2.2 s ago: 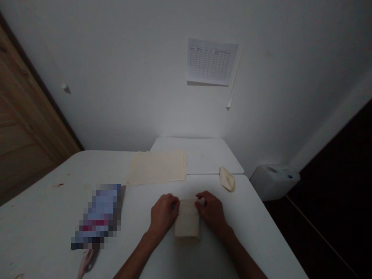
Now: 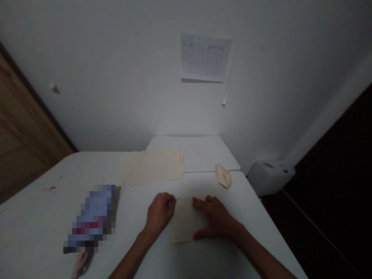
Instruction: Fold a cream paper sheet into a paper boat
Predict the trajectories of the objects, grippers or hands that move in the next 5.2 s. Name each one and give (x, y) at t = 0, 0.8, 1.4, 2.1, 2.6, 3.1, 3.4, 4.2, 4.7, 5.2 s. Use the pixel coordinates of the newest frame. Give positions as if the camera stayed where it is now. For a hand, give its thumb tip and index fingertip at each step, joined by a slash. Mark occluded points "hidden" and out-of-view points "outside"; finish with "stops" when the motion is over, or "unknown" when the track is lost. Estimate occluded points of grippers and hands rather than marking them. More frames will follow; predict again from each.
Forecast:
cream paper sheet: (184, 220) (191, 220) (187, 219) (193, 218) (187, 219) (186, 218) (187, 218) (185, 216) (183, 208) (190, 212)
left hand: (174, 200)/(174, 202) (188, 222)/(191, 202) (182, 221)/(181, 203) (189, 221)/(191, 202) unknown
right hand: (196, 243)/(192, 204) (196, 242)/(193, 199) (196, 245)/(193, 200) (195, 245)/(194, 198) (195, 242)/(188, 200) (196, 219)/(187, 200) (200, 211)/(192, 200) (204, 214)/(191, 203) (195, 207)/(192, 204) (198, 199)/(194, 199)

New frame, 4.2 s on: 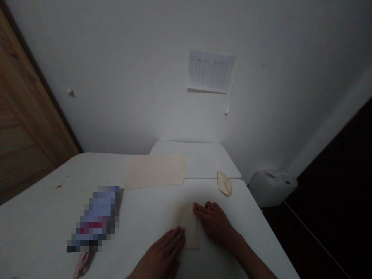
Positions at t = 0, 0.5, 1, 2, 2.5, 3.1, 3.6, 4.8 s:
cream paper sheet: (186, 222) (184, 214) (191, 219) (185, 217) (188, 216) (182, 217) (190, 217) (190, 214)
left hand: (175, 261)/(192, 239) (186, 243)/(195, 229) (175, 224)/(183, 211) (175, 222)/(181, 207) (175, 222)/(181, 207) (178, 224)/(181, 212) (178, 223)/(181, 212) (181, 234)/(185, 215)
right hand: (204, 221)/(192, 210) (196, 213)/(192, 210) (199, 205)/(195, 205) (191, 223)/(191, 205) (201, 222)/(201, 204) (187, 233)/(182, 214) (203, 234)/(199, 213) (199, 204)/(198, 195)

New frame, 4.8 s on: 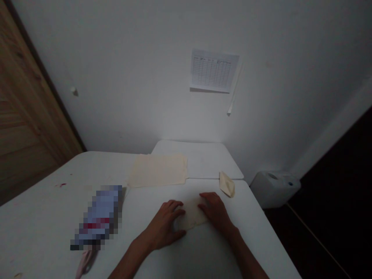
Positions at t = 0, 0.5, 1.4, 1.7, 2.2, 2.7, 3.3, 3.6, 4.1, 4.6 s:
cream paper sheet: (192, 214) (193, 212) (195, 208) (192, 203) (188, 201) (188, 202) (193, 204) (192, 204) (191, 205) (189, 209)
left hand: (183, 234)/(187, 215) (184, 237)/(186, 218) (183, 210)/(185, 212) (183, 206)/(182, 208) (177, 205)/(174, 214) (172, 214)/(175, 203) (187, 228)/(196, 217) (189, 230)/(193, 220) (185, 231)/(191, 224) (173, 232)/(182, 230)
right hand: (201, 204)/(200, 195) (210, 202)/(208, 196) (209, 202)/(214, 191) (206, 206)/(211, 192) (202, 212)/(198, 211) (204, 211)/(205, 214) (211, 215)/(200, 211) (201, 219)/(197, 217) (200, 217)/(198, 217) (201, 221)/(197, 218)

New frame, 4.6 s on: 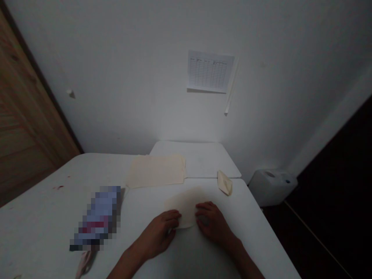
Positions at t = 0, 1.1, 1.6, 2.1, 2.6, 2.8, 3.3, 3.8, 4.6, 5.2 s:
left hand: (172, 231)/(181, 229) (180, 211)/(183, 210) (183, 205)/(183, 207) stops
right hand: (200, 220)/(195, 217) (198, 227)/(195, 217) (196, 228)/(194, 214) (196, 228)/(194, 217) (196, 229)/(189, 224) (196, 229)/(189, 224) (196, 231)/(189, 225) (195, 230)/(190, 227) (198, 239)/(194, 238) (193, 223)/(191, 225)

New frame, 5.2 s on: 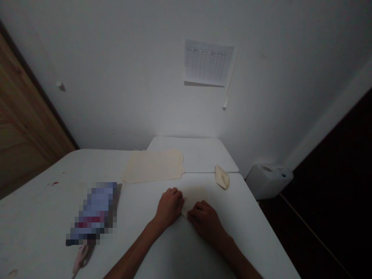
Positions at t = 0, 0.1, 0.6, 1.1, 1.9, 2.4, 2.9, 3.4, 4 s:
left hand: (182, 199)/(182, 200) (182, 199)/(182, 200) (181, 200)/(182, 199) (182, 200)/(182, 199) (182, 201)/(183, 198) (180, 221)/(187, 219) (180, 226)/(190, 222) (177, 224)/(185, 218) (165, 210)/(170, 205)
right hand: (190, 216)/(189, 218) (190, 216)/(188, 214) (190, 219)/(187, 203) (192, 223)/(186, 200) stops

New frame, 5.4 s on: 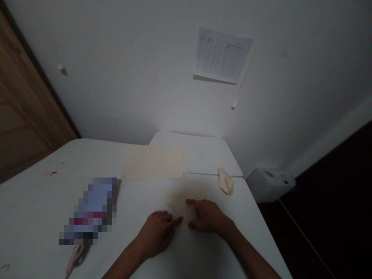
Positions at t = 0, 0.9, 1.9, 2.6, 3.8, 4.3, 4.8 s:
cream paper sheet: (185, 207) (185, 206) (187, 203) (186, 206) (185, 205) (184, 200) (181, 200)
left hand: (170, 231)/(184, 220) (162, 211)/(167, 202) (162, 211)/(168, 202) (162, 210)/(166, 205) (166, 218)/(175, 210) (166, 217)/(174, 210) (168, 213)/(173, 207)
right hand: (191, 228)/(187, 200) (190, 227)/(185, 200) (188, 232)/(178, 220) (188, 235)/(184, 226) (186, 231)/(185, 229) (186, 218)/(185, 217) (188, 218)/(186, 205)

